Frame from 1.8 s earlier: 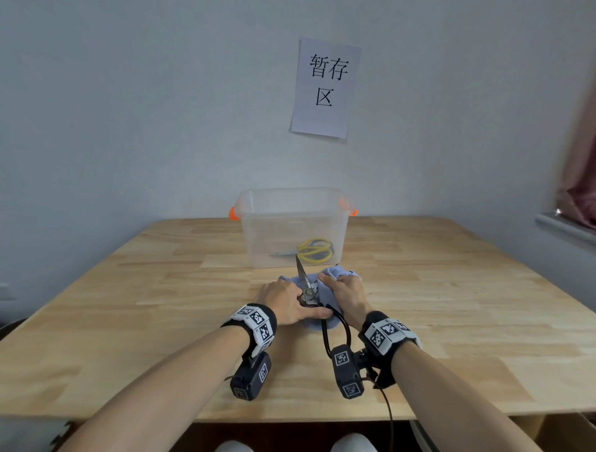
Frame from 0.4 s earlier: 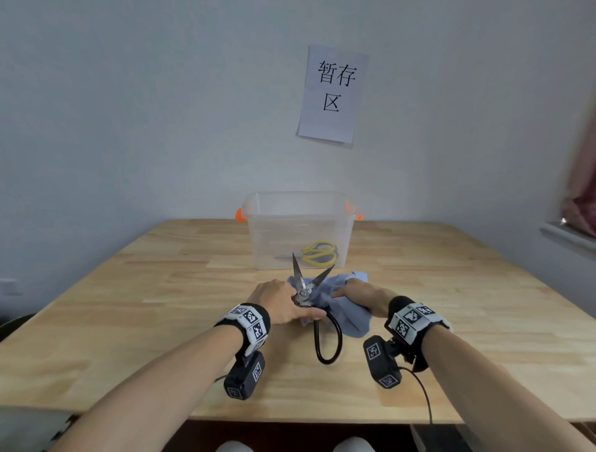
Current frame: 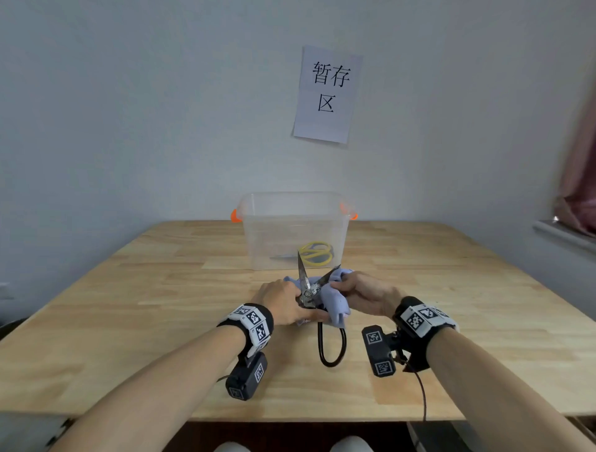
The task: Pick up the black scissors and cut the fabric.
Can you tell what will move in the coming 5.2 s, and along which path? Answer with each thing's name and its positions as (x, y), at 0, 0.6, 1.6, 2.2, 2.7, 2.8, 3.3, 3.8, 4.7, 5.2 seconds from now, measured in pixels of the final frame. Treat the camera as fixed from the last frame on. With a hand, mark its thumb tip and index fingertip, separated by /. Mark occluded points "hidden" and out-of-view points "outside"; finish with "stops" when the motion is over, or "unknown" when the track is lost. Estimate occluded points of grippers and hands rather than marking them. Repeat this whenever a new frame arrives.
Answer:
left hand: (330, 317)/(293, 314) (334, 317)/(303, 313) (328, 323)/(297, 314) (327, 324)/(290, 318) (322, 317)/(282, 310) (325, 317)/(285, 308) (331, 319)/(291, 310) (329, 320)/(288, 311) (336, 323)/(303, 316) (338, 323)/(305, 318)
right hand: (331, 290)/(324, 285) (330, 295)/(323, 294) (342, 292)/(339, 288) (350, 290)/(344, 287) (341, 291)/(337, 295) (340, 285)/(334, 293) (327, 290)/(323, 290) (330, 297)/(330, 297) (314, 296)/(313, 303) (318, 294)/(318, 311)

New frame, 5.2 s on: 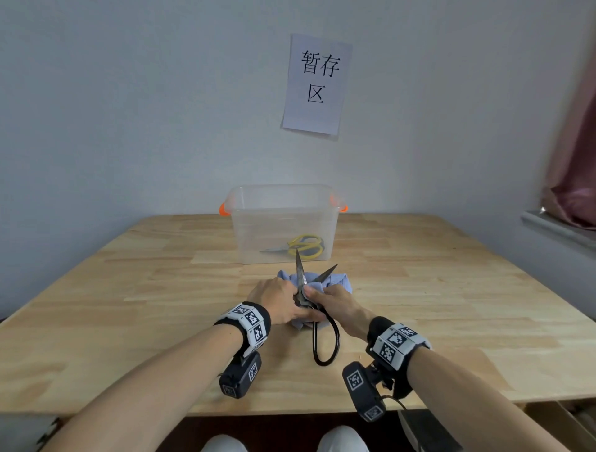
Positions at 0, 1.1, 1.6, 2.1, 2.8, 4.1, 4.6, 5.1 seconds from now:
black-handled scissors: (302, 297) (303, 292) (300, 295) (299, 297) (300, 296) (291, 292) (299, 290) (305, 286)
left hand: (326, 316)/(293, 311) (325, 310)/(293, 307) (323, 313)/(290, 310) (322, 312)/(289, 313) (323, 312)/(290, 312) (311, 307)/(281, 308) (307, 297)/(294, 301) (315, 304)/(307, 303)
right hand: (306, 286)/(307, 304) (310, 278)/(313, 296) (307, 283)/(306, 295) (307, 285)/(308, 299) (312, 281)/(314, 294) (336, 266)/(332, 276) (328, 270)/(319, 279) (319, 271)/(308, 279)

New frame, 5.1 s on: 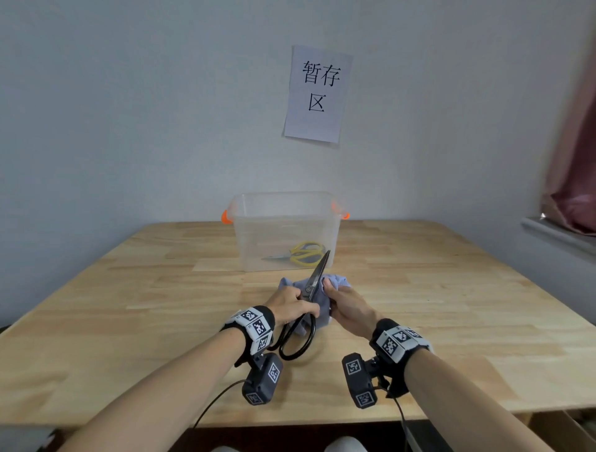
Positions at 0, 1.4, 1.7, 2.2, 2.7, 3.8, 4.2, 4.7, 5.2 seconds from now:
black-handled scissors: (308, 294) (310, 299) (309, 302) (308, 299) (307, 302) (311, 291) (311, 292) (321, 296) (314, 294)
light blue fabric cloth: (321, 300) (317, 302) (319, 300) (316, 302) (317, 304) (320, 300) (322, 301) (312, 288) (325, 299)
left hand: (318, 312)/(310, 311) (305, 320)/(308, 318) (299, 325)/(303, 323) (293, 324)/(299, 321) (291, 330)/(294, 322) (308, 306)/(306, 304) (305, 297)/(303, 295) (327, 311)/(309, 302) (320, 323)/(305, 305)
right hand: (322, 279)/(311, 287) (320, 285)/(318, 292) (324, 279)/(320, 286) (314, 287)/(317, 297) (322, 282)/(321, 290) (322, 281)/(315, 284) (322, 279)/(319, 286) (328, 280)/(336, 292) (327, 280)/(338, 292)

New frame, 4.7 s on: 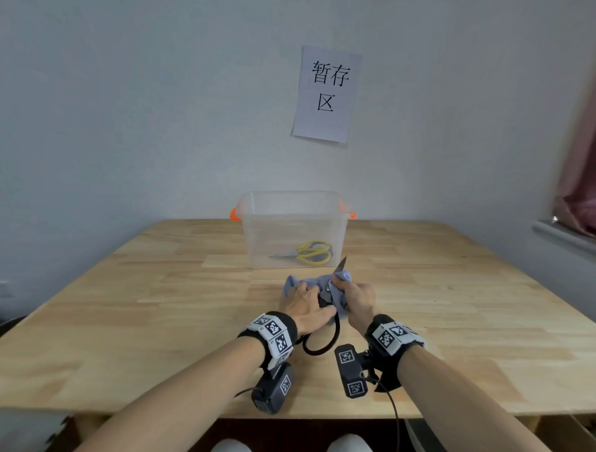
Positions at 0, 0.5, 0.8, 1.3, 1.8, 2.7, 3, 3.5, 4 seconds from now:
black-handled scissors: (327, 294) (320, 292) (313, 289) (312, 292) (310, 292) (308, 291) (305, 291) (301, 292) (293, 283)
light blue fabric cloth: (319, 286) (331, 297) (324, 300) (323, 303) (322, 299) (319, 304) (320, 300) (321, 296) (323, 290)
left hand: (333, 308)/(316, 300) (326, 320)/(311, 302) (317, 313)/(319, 305) (308, 316)/(308, 311) (307, 316)/(308, 309) (304, 316)/(306, 308) (301, 316)/(304, 307) (297, 319)/(297, 309) (302, 309)/(295, 302)
right hand: (335, 279)/(342, 290) (333, 278)/(344, 290) (317, 280)/(319, 290) (312, 284)/(315, 295) (323, 274)/(323, 286) (315, 279)/(317, 293) (316, 276)/(317, 288) (327, 267)/(326, 277) (333, 260)/(334, 274)

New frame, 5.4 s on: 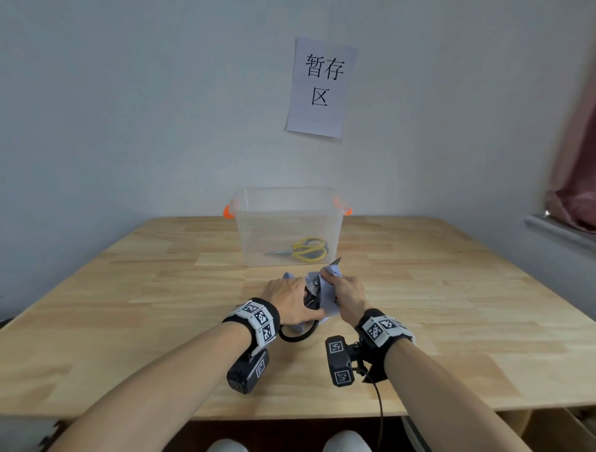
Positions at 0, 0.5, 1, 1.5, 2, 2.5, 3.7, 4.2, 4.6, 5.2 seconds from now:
black-handled scissors: (314, 289) (314, 289) (310, 292) (306, 297) (312, 296) (311, 293) (304, 299) (299, 285) (312, 282) (314, 283)
left hand: (327, 312)/(301, 297) (323, 311)/(298, 301) (318, 316)/(296, 300) (316, 320)/(292, 307) (319, 317)/(297, 307) (317, 316)/(297, 308) (313, 322)/(288, 314) (309, 300)/(303, 302) (317, 308)/(315, 299) (319, 308)/(315, 301)
right hand: (321, 272)/(322, 283) (324, 265)/(329, 286) (318, 276)/(320, 287) (317, 283)/(317, 288) (329, 277)/(331, 286) (320, 282)/(322, 289) (332, 274)/(332, 282) (335, 290)/(326, 288) (339, 283)/(334, 285) (330, 279)/(318, 286)

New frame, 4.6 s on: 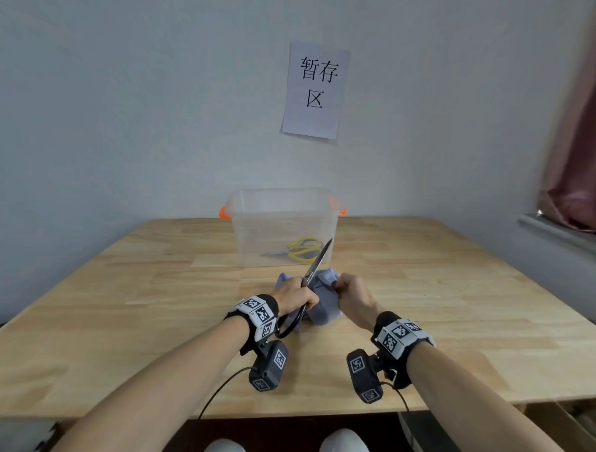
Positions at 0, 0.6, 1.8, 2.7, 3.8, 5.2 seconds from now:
black-handled scissors: (306, 281) (309, 282) (309, 290) (294, 294) (280, 288) (308, 284)
light blue fabric cloth: (322, 297) (321, 298) (319, 300) (313, 295) (311, 293) (319, 298)
left hand: (312, 307)/(309, 298) (314, 307)/(309, 300) (303, 313)/(304, 309) (289, 315)/(288, 312) (291, 309)/(284, 305) (320, 314)/(298, 277)
right hand: (334, 282)/(329, 284) (325, 278)/(313, 285) (312, 279)/(311, 287) (314, 268)/(311, 273) (320, 263)/(318, 272) (306, 266)/(301, 285)

